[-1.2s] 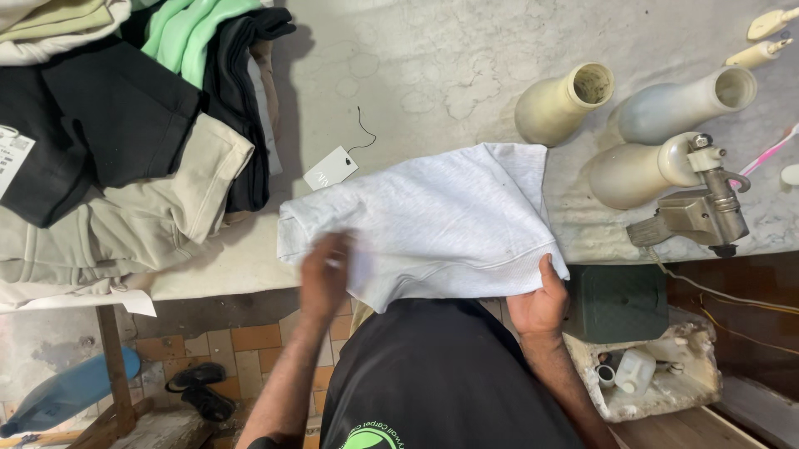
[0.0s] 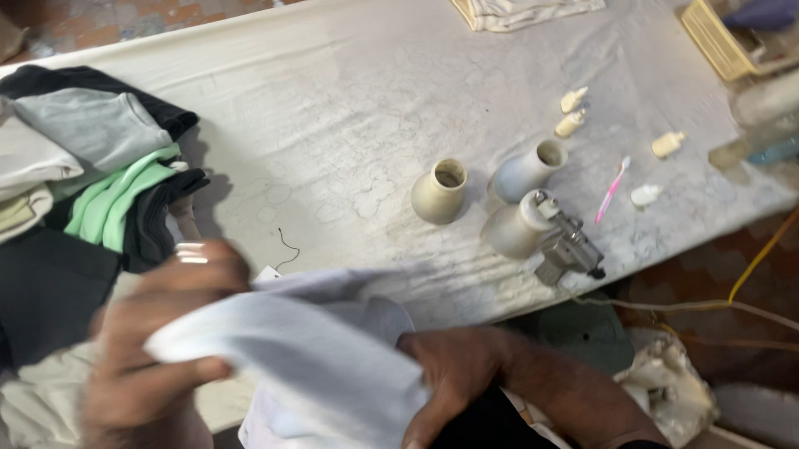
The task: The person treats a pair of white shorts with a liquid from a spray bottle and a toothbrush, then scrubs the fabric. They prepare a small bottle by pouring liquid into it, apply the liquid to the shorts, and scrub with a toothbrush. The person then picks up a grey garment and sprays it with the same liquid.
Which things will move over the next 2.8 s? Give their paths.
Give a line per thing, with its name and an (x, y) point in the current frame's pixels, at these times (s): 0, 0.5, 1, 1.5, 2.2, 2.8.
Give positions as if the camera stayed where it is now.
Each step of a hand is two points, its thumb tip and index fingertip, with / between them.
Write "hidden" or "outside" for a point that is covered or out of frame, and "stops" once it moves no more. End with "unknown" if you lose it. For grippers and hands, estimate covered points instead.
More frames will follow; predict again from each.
white shorts: (312, 362) (420, 256) (409, 257) (416, 267) (414, 271) (406, 287)
metal spray gun with bottle: (546, 237) (546, 237) (546, 237) (546, 237) (539, 246) (546, 283)
left hand: (237, 384)/(244, 355) (377, 221)/(370, 223) (400, 193)/(388, 189) (465, 200)/(444, 158) (452, 194)/(411, 169) (463, 222)/(431, 190)
right hand: (413, 432)/(378, 402) (501, 181)/(474, 178) (475, 155)/(464, 165) (468, 201)/(480, 181) (529, 280)/(527, 270) (541, 319)/(547, 295)

